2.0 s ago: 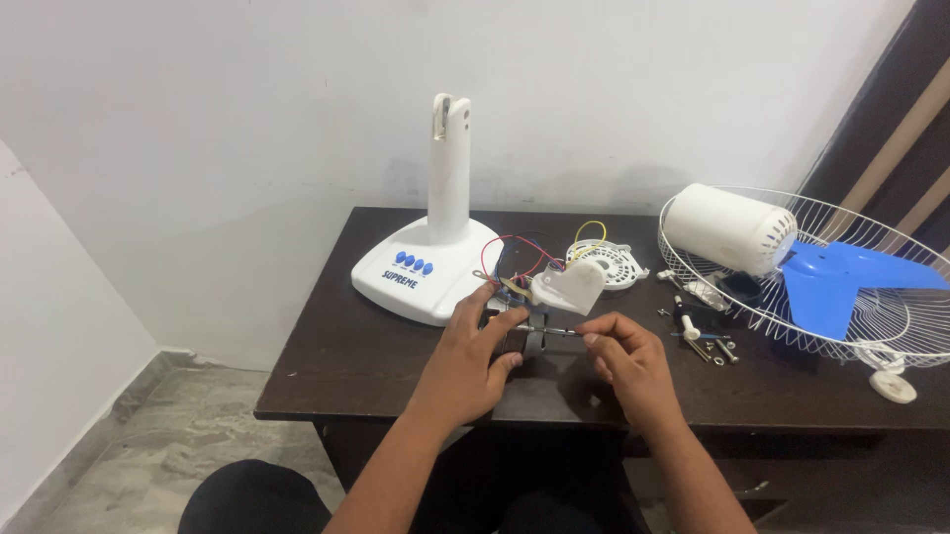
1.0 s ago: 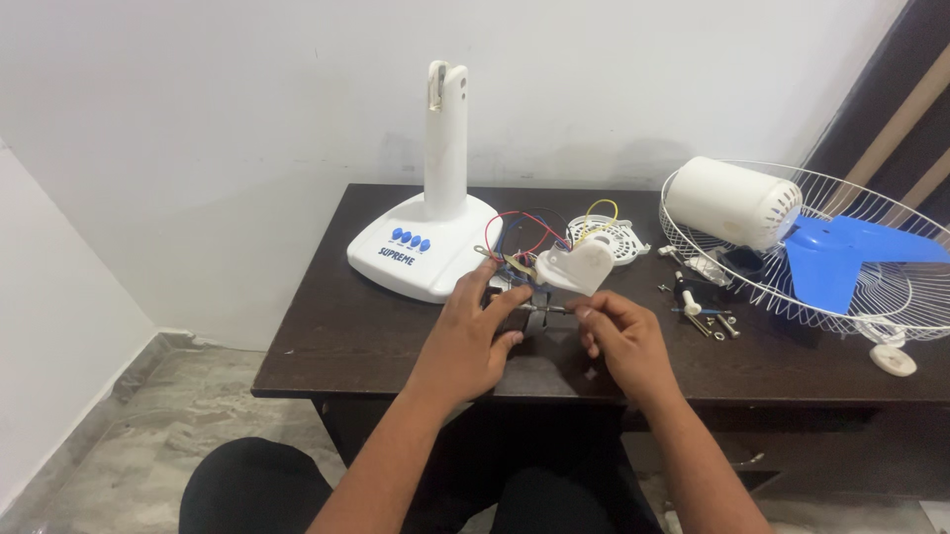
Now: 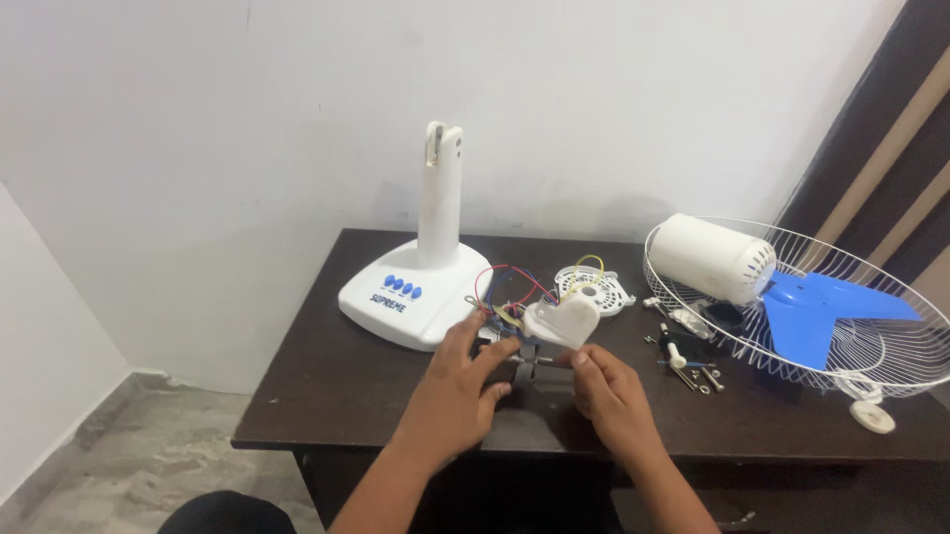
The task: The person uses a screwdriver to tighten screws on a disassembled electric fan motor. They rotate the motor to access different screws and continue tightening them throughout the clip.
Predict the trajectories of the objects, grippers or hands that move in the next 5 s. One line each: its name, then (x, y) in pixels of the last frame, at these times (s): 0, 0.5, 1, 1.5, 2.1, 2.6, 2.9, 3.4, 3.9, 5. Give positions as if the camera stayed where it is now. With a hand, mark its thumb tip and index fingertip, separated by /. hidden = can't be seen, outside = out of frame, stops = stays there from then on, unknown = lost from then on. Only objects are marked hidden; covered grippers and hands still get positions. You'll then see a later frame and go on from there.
left hand: (510, 390)/(515, 344) (512, 394)/(517, 345) (516, 393)/(501, 325) (521, 393)/(505, 331) (520, 395)/(499, 324) (516, 392)/(502, 329) (517, 395)/(513, 334) stops
right hand: (575, 362)/(558, 368) (575, 367)/(563, 377) (573, 362)/(568, 382) (577, 359)/(568, 388) (573, 363)/(567, 377) (580, 356)/(567, 384) (572, 360)/(569, 385) (572, 373)/(566, 369) stops

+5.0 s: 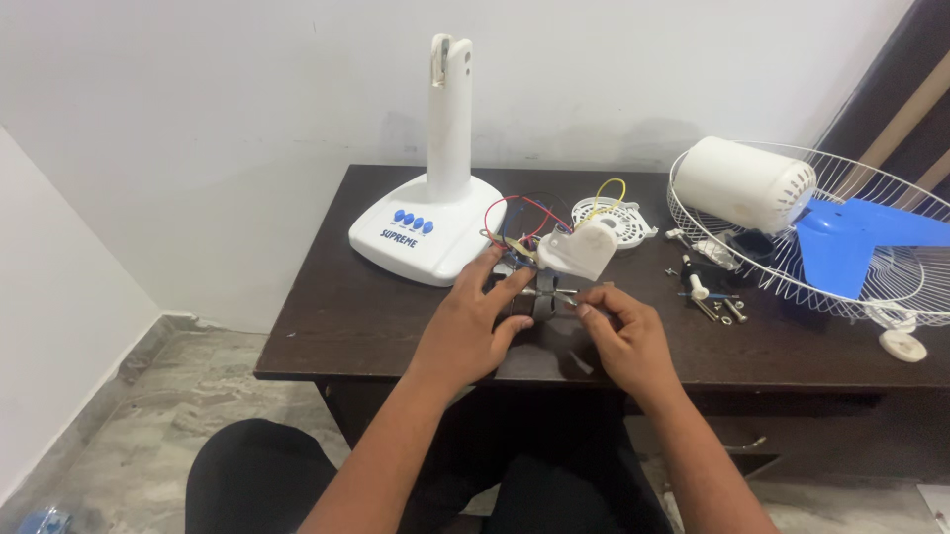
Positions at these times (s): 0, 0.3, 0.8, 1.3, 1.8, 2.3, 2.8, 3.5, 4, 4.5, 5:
thin blue screwdriver: (576, 298) (575, 295) (577, 298) (578, 294) (580, 294) (577, 295) (576, 295) (574, 311) (557, 335) stops
left hand: (532, 324)/(530, 272) (532, 326)/(531, 271) (532, 325)/(530, 271) (533, 325)/(532, 270) (532, 327)/(530, 272) (533, 325)/(531, 271) (533, 327)/(531, 272) (533, 325)/(529, 270) (531, 325)/(525, 271) (530, 325)/(519, 261) (529, 323)/(502, 254)
right hand: (586, 309)/(579, 305) (591, 313)/(572, 294) (581, 310)/(572, 296) (592, 295)/(578, 308) (589, 314)/(581, 304) (587, 315)/(574, 302) (588, 318)/(571, 301) (582, 315)/(578, 309) (590, 304)/(593, 297) (560, 283)/(566, 290) (555, 290)/(561, 284)

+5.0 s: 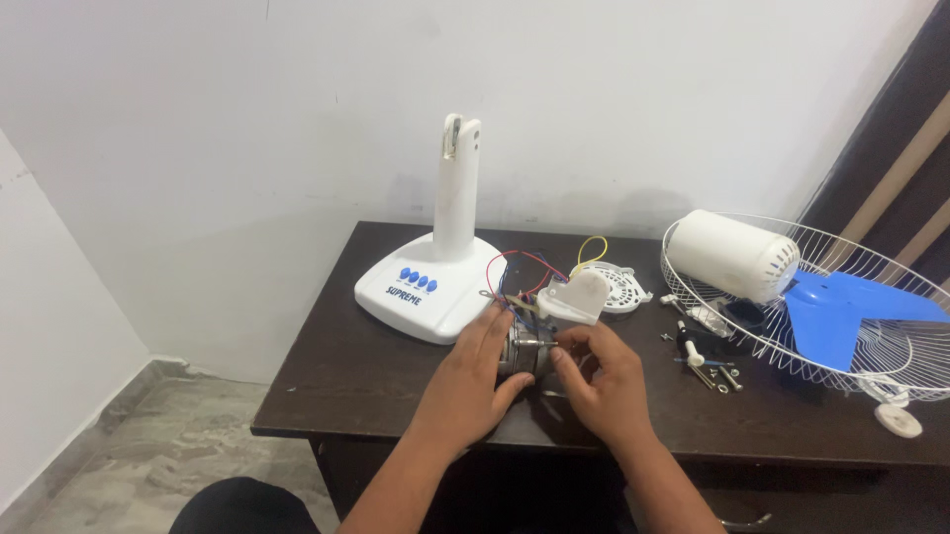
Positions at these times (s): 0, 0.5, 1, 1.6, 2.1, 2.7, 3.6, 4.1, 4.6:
right hand: (556, 350)/(561, 344) (556, 354)/(561, 341) (559, 358)/(563, 342) (557, 356)/(564, 348) (555, 355)/(562, 350) (555, 357)/(561, 356) (552, 354)/(558, 363) stops

